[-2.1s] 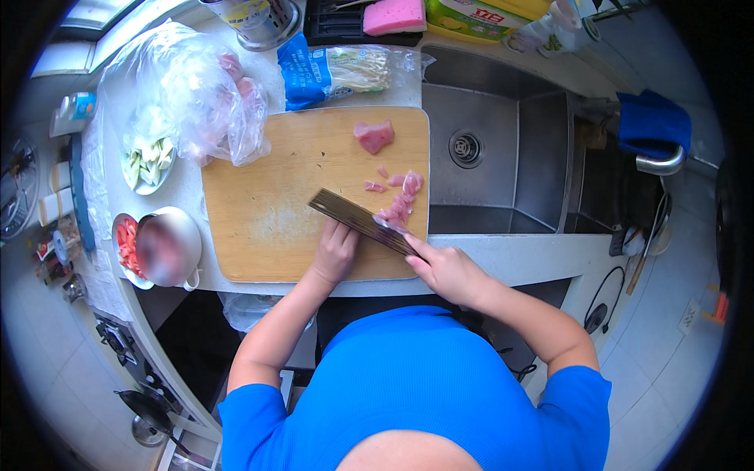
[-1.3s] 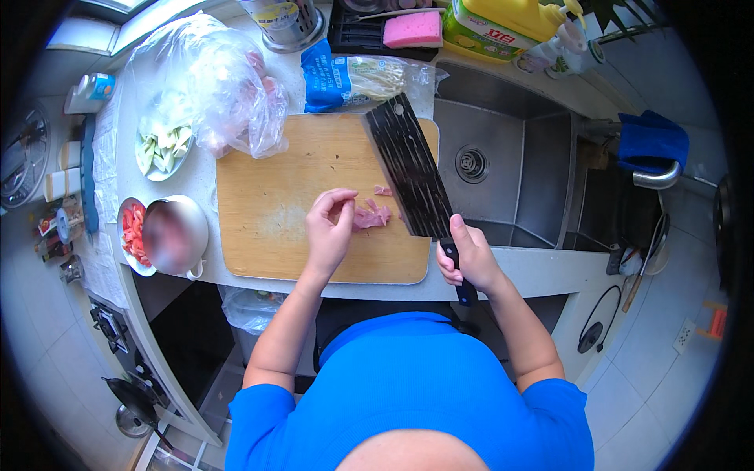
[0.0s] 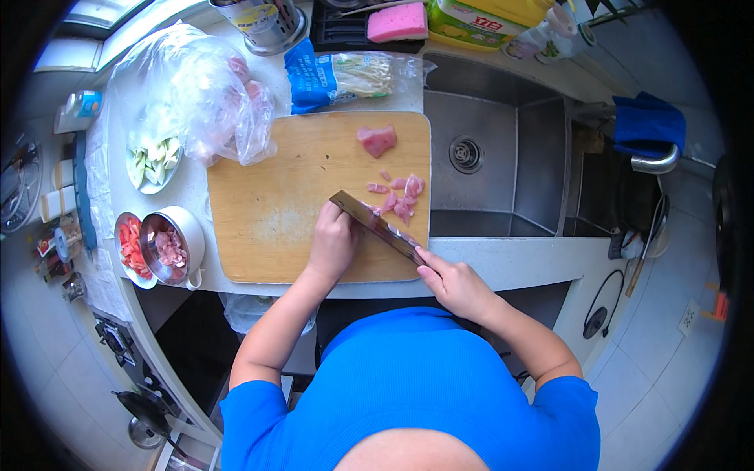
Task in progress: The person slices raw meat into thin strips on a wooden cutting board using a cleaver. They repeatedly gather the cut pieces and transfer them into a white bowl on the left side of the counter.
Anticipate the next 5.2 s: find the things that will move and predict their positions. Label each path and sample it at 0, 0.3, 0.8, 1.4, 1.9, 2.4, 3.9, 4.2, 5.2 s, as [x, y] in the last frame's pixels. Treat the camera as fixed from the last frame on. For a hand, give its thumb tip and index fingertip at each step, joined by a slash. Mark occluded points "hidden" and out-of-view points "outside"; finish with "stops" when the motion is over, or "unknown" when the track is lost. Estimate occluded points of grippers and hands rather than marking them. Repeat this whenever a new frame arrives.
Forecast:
black-handled cleaver: [382, 228] [334, 191] [367, 186] [323, 173] [375, 199] [376, 198] [368, 203] [376, 205] [349, 188]
left hand: [358, 219]/[360, 210] [355, 216]/[363, 203] [369, 216]/[363, 208] [365, 214]/[360, 204] [345, 207]/[348, 198] [352, 240]/[361, 222] [349, 223]/[353, 212] [351, 224]/[354, 213] [351, 232]/[350, 225]
right hand: [420, 271]/[418, 249] [376, 233]/[373, 212] [405, 225]/[401, 216] [366, 214]/[361, 200] [413, 240]/[406, 230] [415, 236]/[411, 227] [408, 245]/[405, 226] [415, 254]/[412, 233] [389, 226]/[386, 220]

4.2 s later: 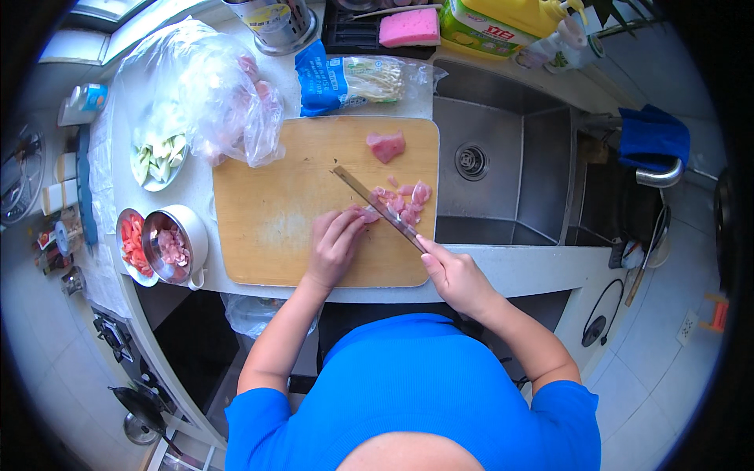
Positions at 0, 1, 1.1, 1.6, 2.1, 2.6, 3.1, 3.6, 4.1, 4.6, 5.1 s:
black-handled cleaver: [383, 211] [357, 193] [356, 195] [354, 211] [386, 206] [384, 219] [382, 240] [340, 210] [377, 236] [380, 201] [370, 232]
small piece of raw meat: [366, 214] [361, 226] [356, 226] [312, 242] [364, 219] [365, 225] hidden hidden hidden [368, 222] [367, 223]
left hand: [357, 229]/[360, 218] [356, 237]/[356, 230] [348, 240]/[350, 233] [303, 248]/[308, 239] [359, 221]/[358, 215] [357, 241]/[362, 229] [360, 230]/[362, 212] [354, 229]/[359, 217] stops
right hand: [421, 261]/[418, 240] [396, 232]/[392, 226] [395, 233]/[392, 226] [393, 250]/[388, 240] [413, 262]/[410, 230] [417, 272]/[415, 242] [420, 292]/[422, 265] [379, 249]/[377, 228] [419, 281]/[420, 256] [416, 250]/[414, 228] [410, 273]/[412, 248]

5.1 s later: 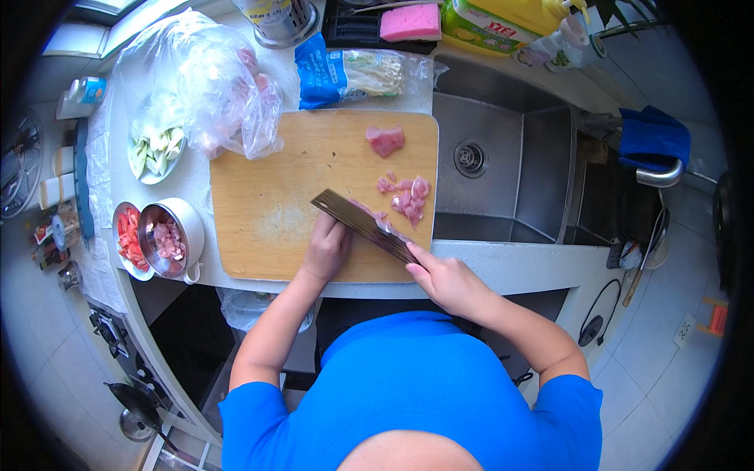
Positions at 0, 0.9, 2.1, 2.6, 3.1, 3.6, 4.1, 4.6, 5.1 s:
black-handled cleaver: [368, 226] [388, 199] [339, 196] [375, 229] [328, 198] [371, 232] [363, 220] [363, 217] [316, 205]
right hand: [407, 268]/[409, 244] [422, 244]/[415, 235] [379, 242]/[377, 221] [418, 273]/[417, 250] [369, 238]/[368, 214] [411, 277]/[414, 251] [392, 257]/[395, 235] [410, 261]/[407, 239] [354, 240]/[358, 216]

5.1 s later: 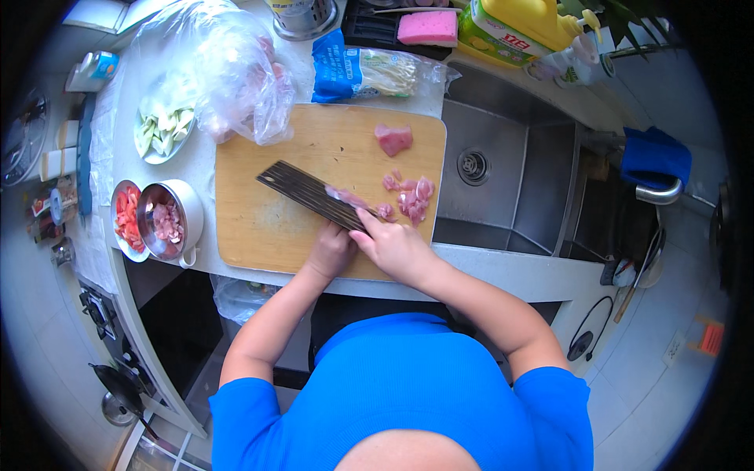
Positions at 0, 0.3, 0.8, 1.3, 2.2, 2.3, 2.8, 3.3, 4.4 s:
black-handled cleaver: [319, 198] [374, 195] [371, 229] [317, 198] [349, 191] [377, 192] [326, 198] [379, 212] [374, 185]
right hand: [355, 236]/[360, 212] [407, 241]/[405, 221] [411, 272]/[417, 245] [354, 235]/[358, 213] [384, 228]/[383, 216] [413, 235]/[408, 222] [369, 234]/[368, 219] [417, 252]/[410, 242] [407, 227]/[401, 214]

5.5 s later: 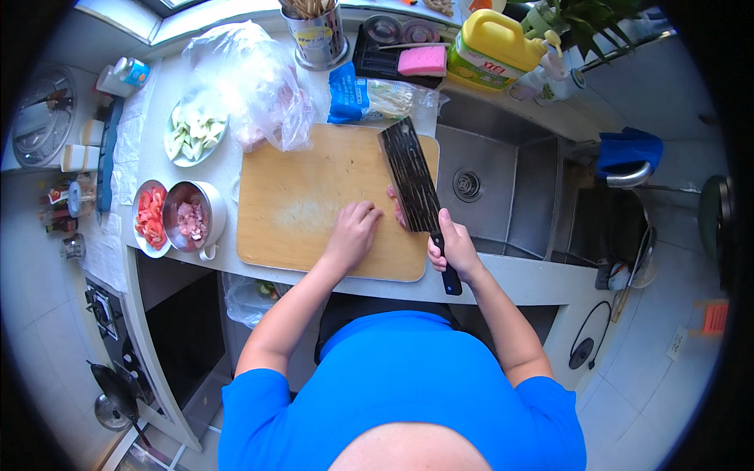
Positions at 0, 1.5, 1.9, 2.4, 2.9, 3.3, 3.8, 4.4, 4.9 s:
black-handled cleaver: [416, 188] [398, 237] [421, 245] [436, 217] [445, 221] [449, 223] [419, 233] [459, 234] [435, 241]
pile of sliced raw meat: [397, 205] [397, 205] [397, 205] [404, 213] [394, 217] [400, 219] [385, 227] [392, 221] [393, 220]
left hand: [373, 222]/[376, 214] [376, 231]/[398, 221] [393, 220]/[398, 209] [357, 197]/[365, 190] [379, 210]/[379, 191] [408, 218]/[400, 189] [397, 247]/[388, 210] [390, 224]/[386, 204] [377, 206]/[379, 196]
right hand: [443, 206]/[436, 243] [431, 261]/[422, 244] [456, 277]/[448, 260] [464, 267]/[463, 245] [451, 263]/[449, 257] [458, 259]/[455, 263] [451, 275]/[447, 252] [463, 271]/[463, 277] [442, 277]/[442, 281]

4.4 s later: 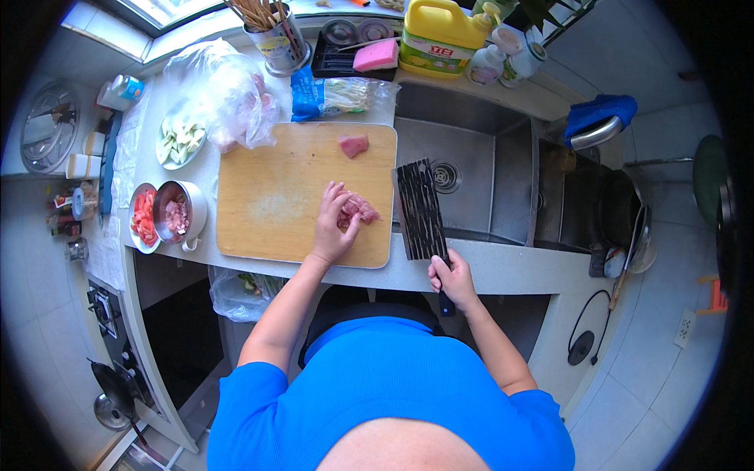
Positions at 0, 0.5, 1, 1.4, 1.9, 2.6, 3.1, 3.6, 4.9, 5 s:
black-handled cleaver: [424, 220] [402, 229] [351, 227] [205, 230] [252, 203] [456, 177] [424, 207] [369, 194] [376, 190] [378, 193]
pile of sliced raw meat: [357, 211] [358, 210] [335, 208] [169, 213] [176, 212] stops
thick chunk of raw meat: [353, 145] [353, 145] [353, 145] [353, 145] [353, 145] [355, 146] [351, 169] [351, 190] [347, 195] [347, 196]
left hand: [354, 214]/[349, 194] [341, 197]/[343, 188] [342, 200]/[329, 188] [171, 200]/[168, 200] [183, 205]/[180, 208] [345, 161]/[346, 149] [351, 178]/[347, 173] [337, 209]/[345, 196] [339, 203]/[338, 185] [345, 203]/[338, 188]
right hand: [431, 257]/[432, 264] [412, 266]/[413, 270] [361, 264]/[364, 267] [224, 250]/[228, 251] [286, 226]/[294, 228] [466, 231]/[461, 250] [420, 255]/[419, 249] [399, 239]/[396, 215] [395, 232]/[399, 221] [396, 232]/[397, 224]

